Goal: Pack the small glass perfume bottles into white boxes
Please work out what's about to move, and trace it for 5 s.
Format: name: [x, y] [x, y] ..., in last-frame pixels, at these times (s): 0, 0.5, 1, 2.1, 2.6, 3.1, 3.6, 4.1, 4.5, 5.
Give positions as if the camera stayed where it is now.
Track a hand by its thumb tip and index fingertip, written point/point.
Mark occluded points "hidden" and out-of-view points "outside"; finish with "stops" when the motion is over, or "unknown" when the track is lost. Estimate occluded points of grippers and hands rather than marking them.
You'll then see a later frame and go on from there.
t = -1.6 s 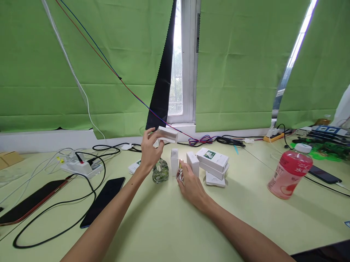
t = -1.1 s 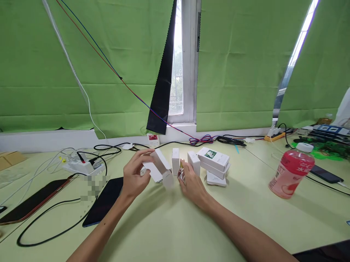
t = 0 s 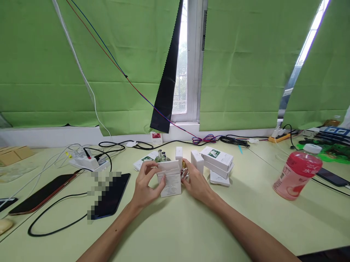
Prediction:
round glass perfume bottle with gold cap: [185, 174] [184, 174] [183, 173] [186, 175] [187, 175] [187, 176] [188, 177] [186, 174] [187, 172] [190, 168]
left hand: [163, 175]/[164, 174] [161, 171]/[161, 173] [165, 174]/[167, 175] [171, 180]/[172, 176] [172, 178]/[169, 165] [177, 181]/[169, 164] [178, 182]/[172, 167] [171, 177]/[165, 167] [174, 181]/[168, 172] [177, 183]/[173, 174]
right hand: [183, 180]/[182, 158] [185, 181]/[182, 161] [184, 180]/[180, 163] [185, 176]/[182, 164] [185, 176]/[182, 164] [188, 178]/[183, 162] [189, 179]/[183, 162] [185, 174]/[185, 161] [187, 171]/[189, 158] [193, 167]/[198, 154]

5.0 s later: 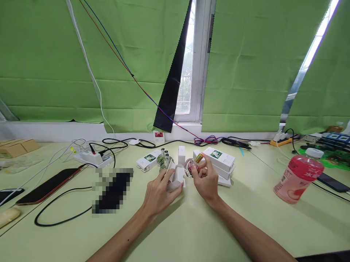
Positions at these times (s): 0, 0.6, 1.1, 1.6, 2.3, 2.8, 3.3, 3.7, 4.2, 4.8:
round glass perfume bottle with gold cap: [192, 167] [189, 170] [187, 174] stops
left hand: [179, 181]/[176, 172] [184, 184]/[179, 173] [182, 187]/[185, 171] [182, 190]/[180, 170] [182, 190]/[176, 171] [181, 195]/[177, 176] [182, 191]/[175, 174] stops
right hand: [195, 166]/[201, 154] [193, 166]/[199, 155] [191, 167]/[197, 159] [188, 170]/[194, 160] [186, 171]/[191, 162] [186, 171]/[191, 163] [187, 170]/[191, 164] [186, 171]/[191, 166] [186, 170]/[191, 169] [186, 169]/[191, 171]

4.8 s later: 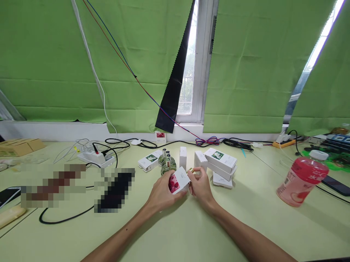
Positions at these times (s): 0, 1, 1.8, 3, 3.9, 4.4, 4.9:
right hand: [188, 169]/[193, 172] [188, 171]/[194, 173] [187, 171]/[193, 174] [186, 172]/[189, 174] [186, 178]/[187, 178] [187, 182]/[187, 181] [189, 184]/[187, 182]

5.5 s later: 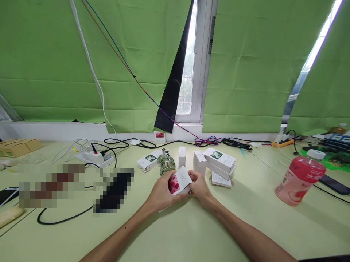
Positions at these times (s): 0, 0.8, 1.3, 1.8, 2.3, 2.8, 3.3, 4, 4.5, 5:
left hand: [185, 195]/[178, 174] [184, 195]/[179, 173] [184, 196]/[180, 173] [184, 196]/[181, 174] [184, 195]/[179, 172] [184, 192]/[179, 171] [185, 196]/[177, 169] [186, 197]/[178, 170] [181, 185]/[176, 164] [174, 175]/[179, 167]
right hand: [186, 183]/[184, 181] [183, 184]/[180, 181] [185, 185]/[178, 182] [185, 186]/[178, 185] [183, 186]/[176, 183] [186, 170]/[184, 172] [194, 165]/[187, 167] [189, 168]/[188, 179] [188, 169]/[185, 179] [187, 169]/[182, 177]

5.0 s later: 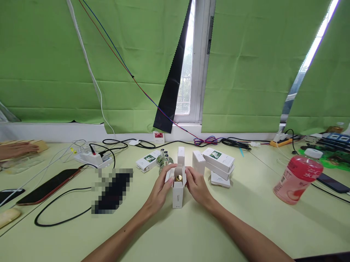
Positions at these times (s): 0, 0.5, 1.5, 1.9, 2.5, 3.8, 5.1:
left hand: [173, 176]/[177, 167] [176, 182]/[174, 172] [179, 185]/[179, 166] [178, 186]/[178, 166] [179, 185]/[179, 167] [178, 186]/[179, 168] [183, 191]/[179, 174]

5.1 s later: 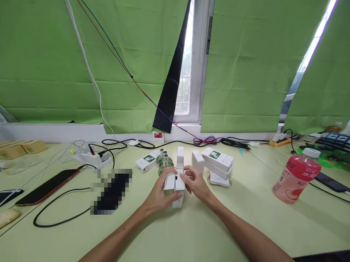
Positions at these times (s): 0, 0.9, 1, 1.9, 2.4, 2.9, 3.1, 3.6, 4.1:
right hand: [181, 173]/[179, 173] [177, 180]/[178, 174] [177, 180]/[178, 174] [176, 180]/[177, 174] [175, 180]/[177, 174] stops

